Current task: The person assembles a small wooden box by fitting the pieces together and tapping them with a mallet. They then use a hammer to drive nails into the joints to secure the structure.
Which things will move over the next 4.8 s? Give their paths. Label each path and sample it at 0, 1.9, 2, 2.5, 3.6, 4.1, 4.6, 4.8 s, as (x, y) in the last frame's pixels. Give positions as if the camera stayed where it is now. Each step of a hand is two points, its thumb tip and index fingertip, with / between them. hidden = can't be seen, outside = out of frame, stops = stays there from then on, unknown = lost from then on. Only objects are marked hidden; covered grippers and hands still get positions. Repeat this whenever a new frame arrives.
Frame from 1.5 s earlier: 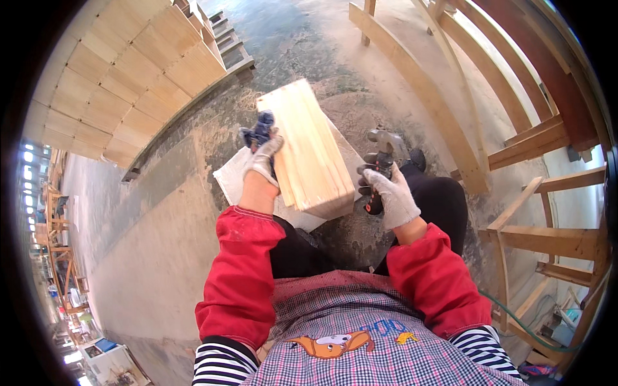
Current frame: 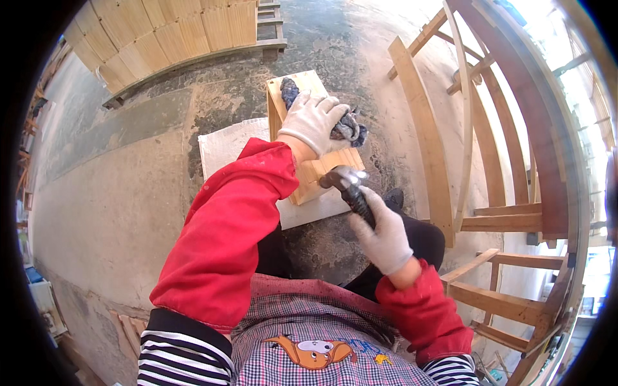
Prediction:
claw hammer with black handle: (356, 197) (362, 192) (366, 190) (392, 179) (391, 180) (409, 182) (381, 190) (413, 175)
right hand: (356, 218)/(365, 184) (359, 208)/(369, 189) (364, 207)/(374, 188) (381, 203)/(393, 174) (389, 202)/(397, 177) (391, 207)/(404, 178) (380, 204)/(388, 187) (403, 195)/(414, 170)

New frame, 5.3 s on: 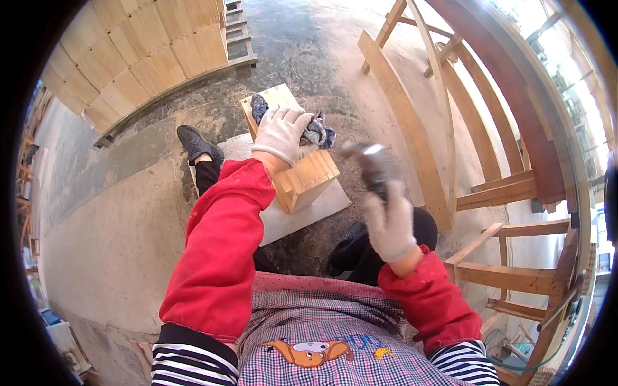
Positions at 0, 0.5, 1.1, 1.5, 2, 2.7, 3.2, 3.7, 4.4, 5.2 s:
claw hammer with black handle: (378, 176) (356, 183) (370, 175) (372, 174) (354, 180) (344, 190) (338, 185) (344, 186) (332, 193) (351, 180)
right hand: (367, 195)/(375, 177) (356, 203)/(363, 181) (359, 198)/(370, 169) (360, 198)/(371, 168) (352, 199)/(356, 183) (344, 205)/(350, 187) (337, 204)/(344, 184) (339, 208)/(347, 184) (328, 211)/(334, 192) (344, 196)/(353, 174)

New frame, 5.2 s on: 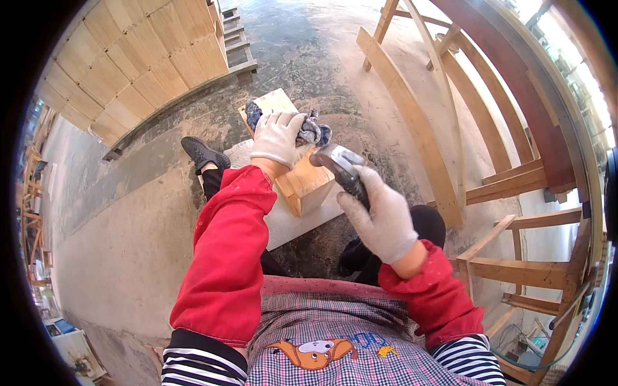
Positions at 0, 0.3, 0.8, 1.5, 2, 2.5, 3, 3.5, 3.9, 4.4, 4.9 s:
claw hammer with black handle: (350, 179) (361, 170) (359, 179) (379, 170) (360, 179) (361, 177) (345, 189) (322, 203) (329, 197) (361, 173) (360, 182)
right hand: (344, 197)/(352, 174) (354, 187)/(362, 164) (354, 193)/(360, 175) (369, 186)/(377, 171) (358, 192)/(368, 180) (357, 194)/(365, 177) (338, 208)/(347, 189) (323, 219)/(328, 200) (331, 206)/(338, 192) (353, 190)/(359, 174) (360, 195)/(366, 178)

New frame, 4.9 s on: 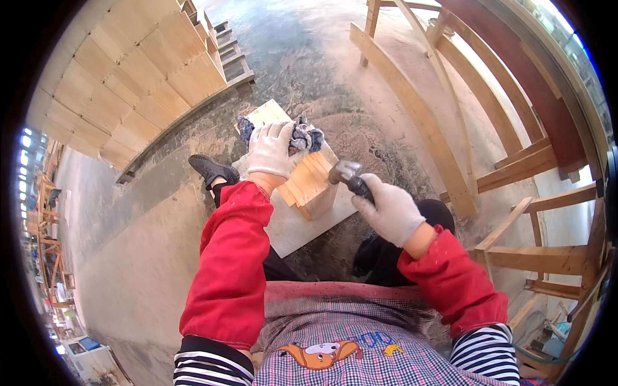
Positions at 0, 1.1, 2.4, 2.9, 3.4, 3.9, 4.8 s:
claw hammer with black handle: (356, 184) (363, 179) (362, 171) (369, 162) (357, 178) (345, 187) (340, 195)
blue-grey rag: (284, 134) (285, 160) (279, 146) stops
left hand: (301, 152)/(292, 122) (289, 178)/(290, 148) (298, 161)/(288, 129) (300, 161)/(291, 129) (306, 159)/(297, 129) (303, 157)/(292, 127) (300, 164)/(295, 130)
right hand: (357, 198)/(363, 179) (355, 183)/(355, 181) (361, 189)/(366, 164) (366, 189)/(372, 150) (354, 204)/(355, 174) (346, 202)/(348, 177) (334, 215)/(335, 184)

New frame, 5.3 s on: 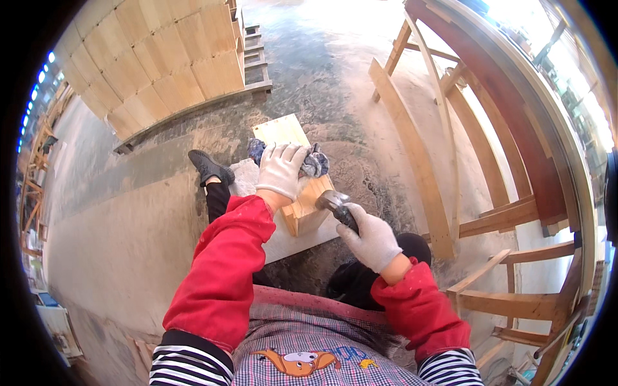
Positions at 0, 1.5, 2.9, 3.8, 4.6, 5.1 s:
small wooden box: (295, 176) (318, 186) (307, 169) (309, 168) stops
claw hammer with black handle: (342, 212) (404, 200) (383, 201) (377, 196) (375, 200) (362, 202)
blue-grey rag: (292, 158) (315, 162) (316, 134) (320, 133) stops
left hand: (305, 176)/(305, 148) (312, 179)/(319, 154) (331, 159)/(326, 126) (337, 157)/(331, 125) (335, 159)/(329, 125) (332, 159)/(330, 126)
right hand: (341, 227)/(344, 208) (404, 192)/(402, 193) (369, 229)/(382, 196) (364, 218)/(374, 192) (361, 219)/(370, 195) (364, 215)/(369, 200)

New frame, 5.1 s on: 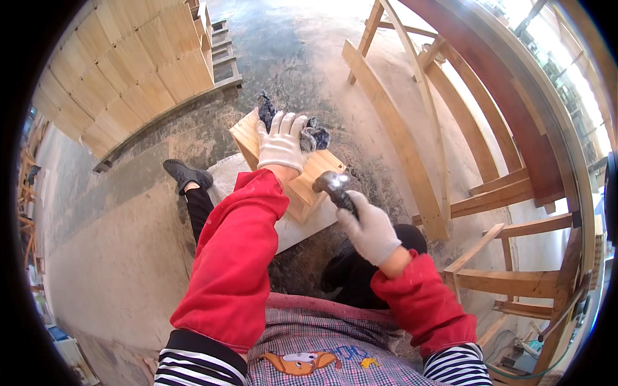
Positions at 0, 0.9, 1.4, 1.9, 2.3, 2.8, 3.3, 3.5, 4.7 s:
claw hammer with black handle: (342, 198) (352, 187) (372, 178) (371, 185) (371, 184) (357, 187) (364, 178) (356, 191) (368, 186)
right hand: (345, 212)/(350, 194) (351, 202)/(358, 185) (362, 199)/(370, 183) (357, 203)/(366, 182) (357, 201)/(364, 182) (353, 199)/(360, 185) (363, 193)/(369, 178) (351, 204)/(358, 192) (367, 194)/(373, 186)

